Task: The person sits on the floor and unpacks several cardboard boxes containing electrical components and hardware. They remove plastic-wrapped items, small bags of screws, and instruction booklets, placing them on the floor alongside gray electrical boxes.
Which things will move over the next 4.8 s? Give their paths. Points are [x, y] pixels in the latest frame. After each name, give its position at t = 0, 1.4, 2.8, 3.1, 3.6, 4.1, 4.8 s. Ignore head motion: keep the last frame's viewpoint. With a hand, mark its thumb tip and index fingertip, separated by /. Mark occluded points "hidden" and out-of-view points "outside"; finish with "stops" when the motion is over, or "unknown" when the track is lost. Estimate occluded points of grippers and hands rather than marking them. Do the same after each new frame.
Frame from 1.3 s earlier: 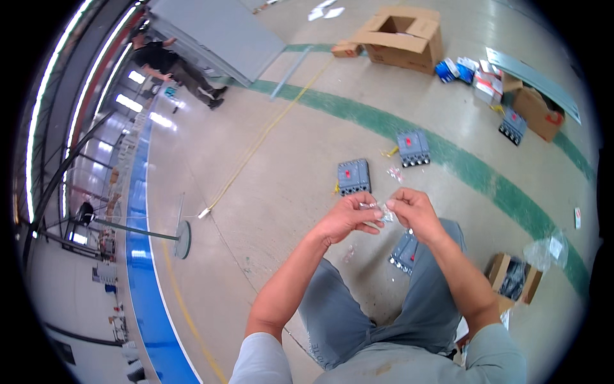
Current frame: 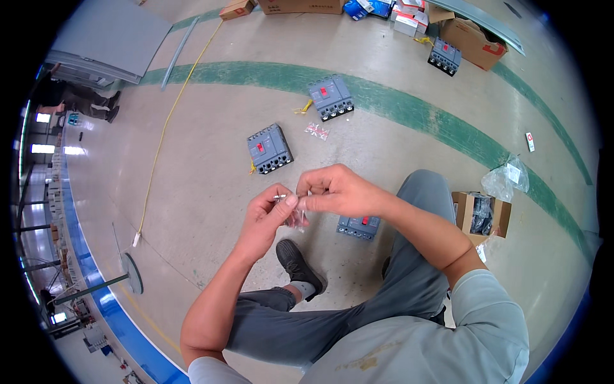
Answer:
small clear plastic bag: [296, 216] [282, 203] [284, 165] [303, 168] [302, 157] [289, 142] hidden
bunch of screws, nuts and washers: [295, 211] [282, 203] [290, 167] [311, 172] [315, 160] [313, 160] [320, 154]
left hand: [291, 198]/[295, 206] [281, 173]/[290, 191] [282, 139]/[291, 156] [300, 146]/[311, 156] [310, 161]/[310, 144] [303, 152]/[298, 137] [326, 171]/[314, 167]
right hand: [300, 205]/[305, 204] [289, 197]/[299, 199] [325, 147]/[302, 161] [320, 149]/[306, 156] [322, 138]/[303, 142] [317, 141]/[303, 145] [328, 139]/[301, 142]

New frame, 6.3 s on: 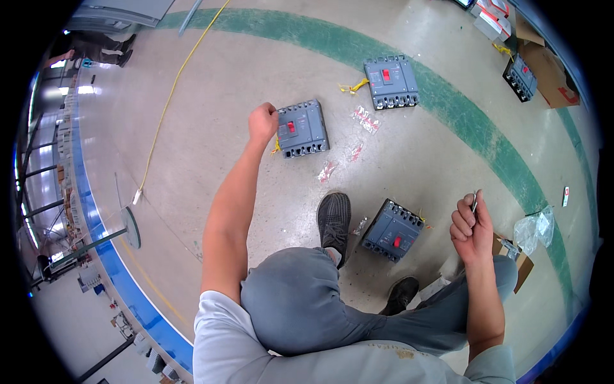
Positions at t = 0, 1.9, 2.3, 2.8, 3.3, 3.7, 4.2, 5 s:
bunch of screws, nuts and washers: [474, 204] [422, 221] [418, 220] [414, 215] [412, 216] [419, 209] [422, 211] [430, 218]
left hand: [274, 113]/[275, 113] [417, 214]/[408, 203] [415, 212]/[408, 205] [407, 205]/[405, 198] [404, 206]/[406, 200] [403, 216]/[414, 202] [406, 226]/[415, 223] [302, 148]/[300, 145]
right hand: [481, 192]/[470, 201] [425, 198]/[416, 216] [422, 197]/[411, 216] [418, 196]/[407, 212] [418, 195]/[404, 209] [426, 190]/[407, 195] [427, 190]/[410, 189] [438, 195]/[417, 195]

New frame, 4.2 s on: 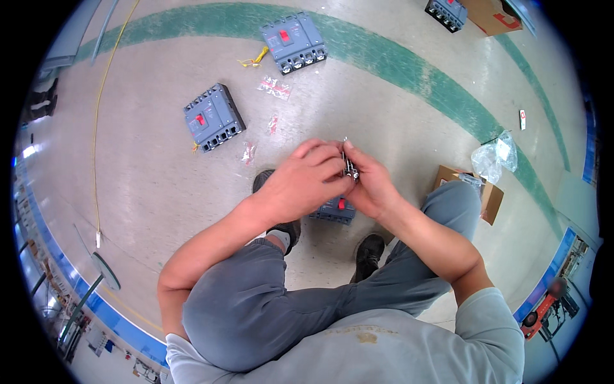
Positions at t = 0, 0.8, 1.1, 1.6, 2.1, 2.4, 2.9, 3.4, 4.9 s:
bunch of screws, nuts and washers: [350, 167] [362, 171] [364, 170] [356, 176] [363, 171] [364, 170] [365, 169] [363, 165] [392, 171]
long silver screw: hidden [213, 136] [227, 129] [223, 132] [226, 131] [221, 136] [224, 134] [228, 132] [263, 38]
left hand: [334, 188]/[342, 182] [215, 138]/[213, 136] [223, 133]/[221, 131] [218, 137]/[218, 136] [220, 138]/[219, 136] [220, 138]/[220, 137] [223, 137]/[221, 135] [230, 135]/[226, 132] [262, 42]/[260, 39]
right hand: [350, 143]/[329, 146] [363, 144]/[341, 150] [364, 146]/[342, 151] [355, 148]/[333, 153] [362, 146]/[340, 151] [367, 145]/[343, 151] [366, 145]/[346, 150] [363, 141]/[345, 149] [399, 140]/[372, 143]

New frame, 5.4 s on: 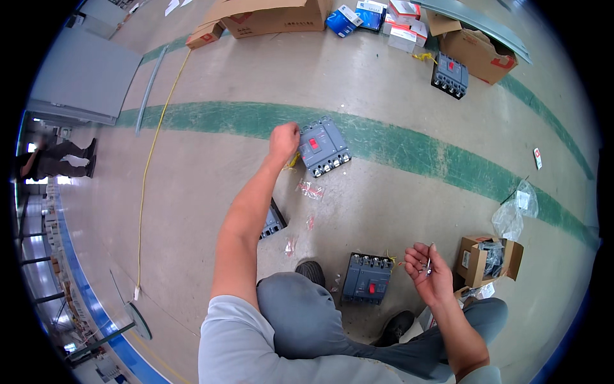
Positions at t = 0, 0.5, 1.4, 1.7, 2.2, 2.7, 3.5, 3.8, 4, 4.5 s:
bunch of screws, nuts and washers: [429, 265] [423, 265] [417, 262] [413, 257] [402, 255] [407, 262] [414, 266] hidden hidden hidden
left hand: [296, 131]/[296, 130] [301, 132]/[299, 127] [298, 135]/[296, 132] [387, 228]/[388, 205] [391, 228]/[392, 223] [333, 157]/[331, 153] [336, 154]/[338, 148] [337, 154]/[336, 149] [337, 153]/[332, 149] [335, 153]/[331, 153]
right hand: [436, 245]/[416, 247] [431, 242]/[411, 245] [424, 240]/[403, 243] [421, 233]/[401, 235] [418, 229]/[394, 233] [422, 235]/[394, 238] [420, 242]/[399, 248] [420, 243]/[404, 248] [428, 232]/[424, 233] [450, 233]/[454, 232]

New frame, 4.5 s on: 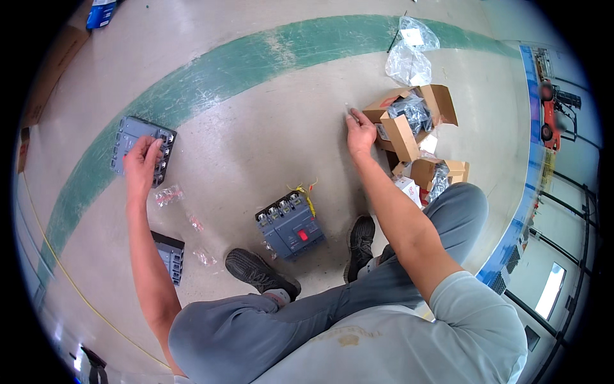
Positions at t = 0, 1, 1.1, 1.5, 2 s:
left hand: [158, 142]/[156, 145] [186, 150]/[183, 150] [185, 151]/[183, 152] [185, 160]/[182, 157] outside/[137, 375]
right hand: [348, 116]/[352, 111] [337, 104]/[338, 104] [330, 106]/[330, 106] [309, 98]/[310, 103] outside

